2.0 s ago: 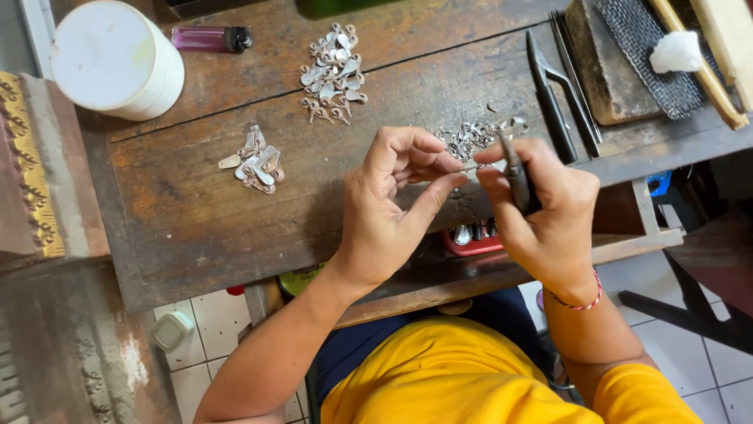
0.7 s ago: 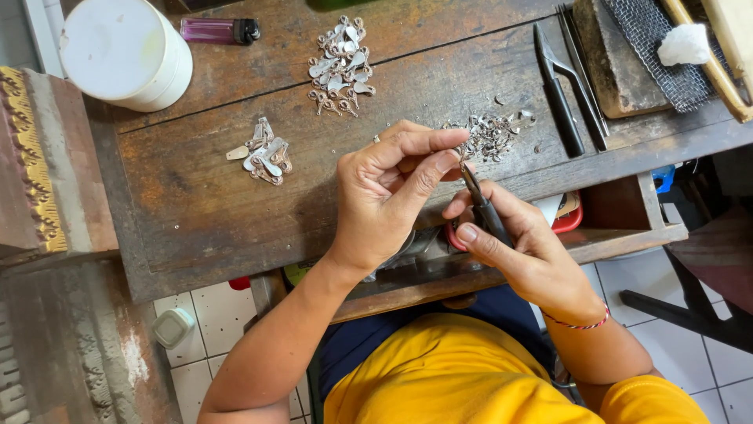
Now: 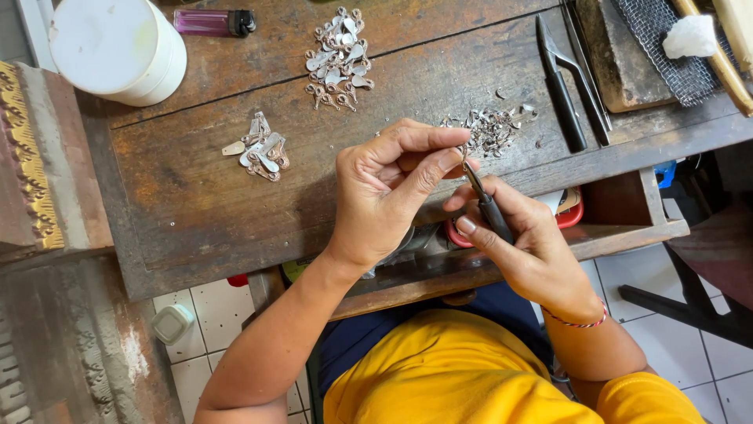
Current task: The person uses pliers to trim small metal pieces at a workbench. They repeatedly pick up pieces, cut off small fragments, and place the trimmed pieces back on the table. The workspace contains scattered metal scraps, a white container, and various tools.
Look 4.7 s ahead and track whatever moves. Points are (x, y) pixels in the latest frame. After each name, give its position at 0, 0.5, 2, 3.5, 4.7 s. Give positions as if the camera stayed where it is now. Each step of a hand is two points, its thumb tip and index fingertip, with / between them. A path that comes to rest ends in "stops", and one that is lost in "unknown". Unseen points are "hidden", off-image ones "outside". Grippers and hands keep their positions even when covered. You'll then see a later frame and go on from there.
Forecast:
black-handled cutting pliers: (487, 206) (486, 202) (482, 196) (481, 195) (488, 144)
small flat silver piece: (462, 151) (459, 146) (457, 140) (461, 142) (428, 111)
left hand: (454, 156)/(462, 136) (452, 152)/(459, 137) (451, 150)/(457, 132) (452, 152)/(456, 133) (422, 127)/(433, 105)
right hand: (461, 223)/(454, 210) (459, 218)/(454, 210) (453, 213)/(450, 209) (453, 210)/(450, 206) (483, 138)/(474, 101)

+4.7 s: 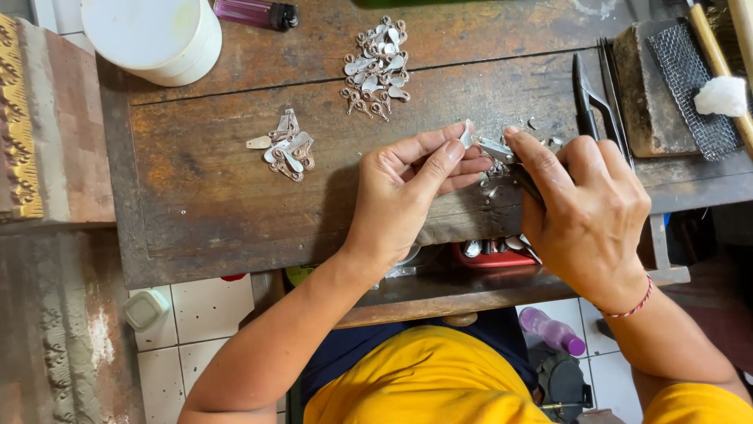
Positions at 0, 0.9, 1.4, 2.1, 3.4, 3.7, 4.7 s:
black-handled cutting pliers: (520, 174) (516, 180) (518, 184) (650, 220) (640, 267) (630, 222) (630, 249)
small flat silver piece: (467, 134) (477, 144) (481, 148) (449, 122) hidden hidden hidden
left hand: (460, 150)/(471, 129) (471, 157)/(483, 138) (474, 161)/(484, 146) (447, 135)/(434, 80) (303, 118)/(295, 110) (363, 158)/(355, 107) (462, 177)/(461, 105)
right hand: (516, 167)/(511, 131) (532, 176)/(512, 135) (523, 176)/(511, 137) (605, 199)/(614, 197) (627, 254)/(649, 258) (601, 199)/(605, 195) (591, 212)/(594, 205)

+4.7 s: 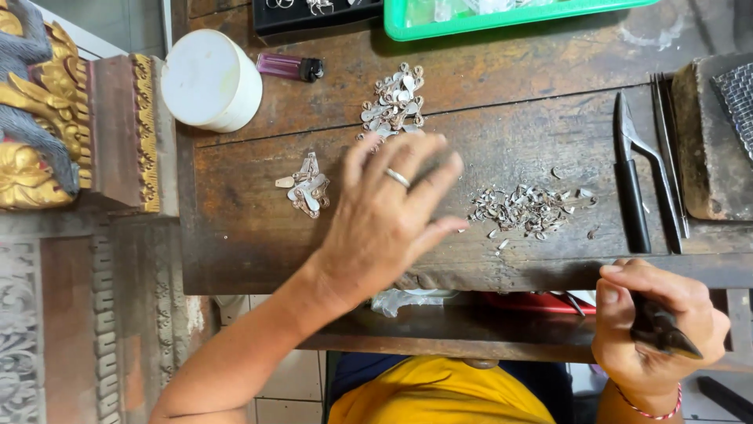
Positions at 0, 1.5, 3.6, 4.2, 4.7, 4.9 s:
black-handled cutting pliers: (659, 329) (635, 332) (689, 345) (670, 310) (664, 302) (676, 309)
small flat silver piece with loop: hidden hidden hidden (312, 192) (446, 182) (485, 224)
left hand: (466, 225)/(458, 158) (502, 182)/(491, 72) (280, 205)/(277, 200) (327, 186)/(314, 190) (448, 181)/(457, 126) (472, 237)/(481, 215)
right hand: (615, 276)/(622, 268) (600, 285)/(597, 279) (692, 323)/(688, 346) (615, 270)/(623, 276) (606, 271)/(616, 268) (603, 315)/(642, 274)

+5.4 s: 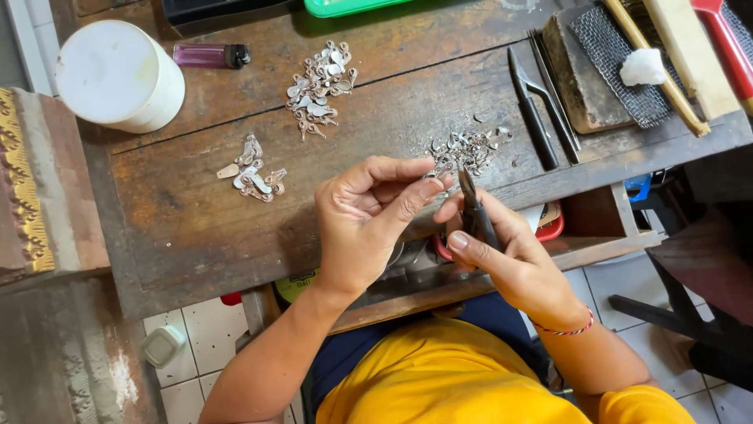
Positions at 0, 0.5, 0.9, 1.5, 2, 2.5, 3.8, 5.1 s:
black-handled cutting pliers: (478, 218) (481, 223) (479, 222) (469, 227) (459, 225) (461, 230) (462, 234) (453, 220)
left hand: (436, 189)/(430, 171) (444, 201)/(445, 182) (447, 204)/(447, 185) (425, 182)/(421, 163) (423, 182)/(425, 167) (424, 185)/(428, 170) (425, 186)/(426, 192) (419, 180)/(419, 187)
right hand: (452, 237)/(442, 222) (453, 243)/(440, 190) (452, 244)/(440, 230) (440, 250)/(444, 254) (439, 252)/(429, 245) (437, 254)/(428, 247) (440, 259)/(430, 253) (431, 243)/(422, 237)

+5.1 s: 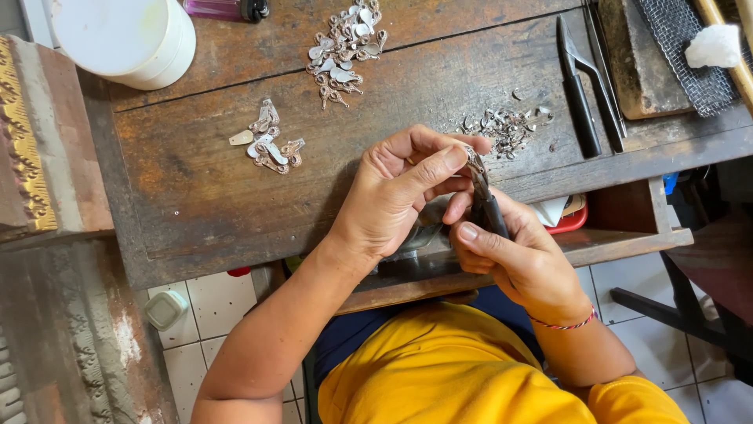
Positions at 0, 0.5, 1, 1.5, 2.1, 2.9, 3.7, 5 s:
black-handled cutting pliers: (488, 205) (487, 205) (490, 207) (501, 204) (503, 202) (503, 203) (504, 199) (502, 196)
left hand: (458, 159)/(457, 167) (457, 156)/(457, 164) (460, 159)/(457, 166) (467, 167)/(475, 143) (471, 168)/(484, 148) (471, 170)/(481, 148) (473, 169)/(482, 143) (469, 161)/(478, 140)
right hand: (463, 229)/(452, 221) (459, 227)/(452, 222) (460, 226)/(455, 223) (496, 214)/(488, 196) (500, 199)/(493, 176) (504, 211)/(494, 171) (507, 209)/(498, 168) (497, 193)/(492, 168)

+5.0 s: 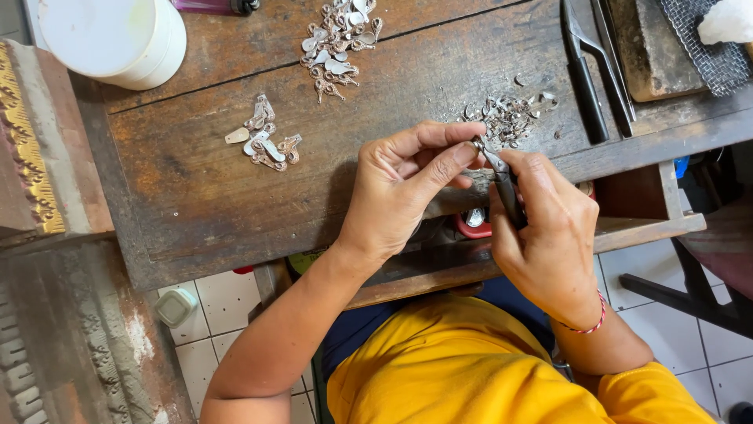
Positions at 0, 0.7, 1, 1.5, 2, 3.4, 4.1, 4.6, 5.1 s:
black-handled cutting pliers: (506, 188) (514, 198) (516, 202) (515, 202) (523, 203) (508, 204) (512, 208) (513, 210) (515, 214)
small flat silver piece with loop: (476, 144) (485, 154) (489, 155) (481, 156) (486, 149) (478, 154) (480, 160) (483, 164) (486, 169)
left hand: (471, 154)/(480, 132) (485, 168)/(485, 144) (486, 169)/(487, 145) (482, 164)/(492, 140) (478, 165)/(475, 136) (465, 156)/(460, 159) (469, 157)/(459, 162) (473, 162)/(466, 164) (476, 165)/(469, 168)
right hand: (500, 186)/(495, 160) (482, 214)/(480, 203) (482, 218)/(483, 206) (485, 213)/(483, 213) (493, 217)/(491, 215) (472, 211)/(465, 207) (478, 223)/(478, 226) (478, 222)/(473, 222) (482, 231)/(480, 230)

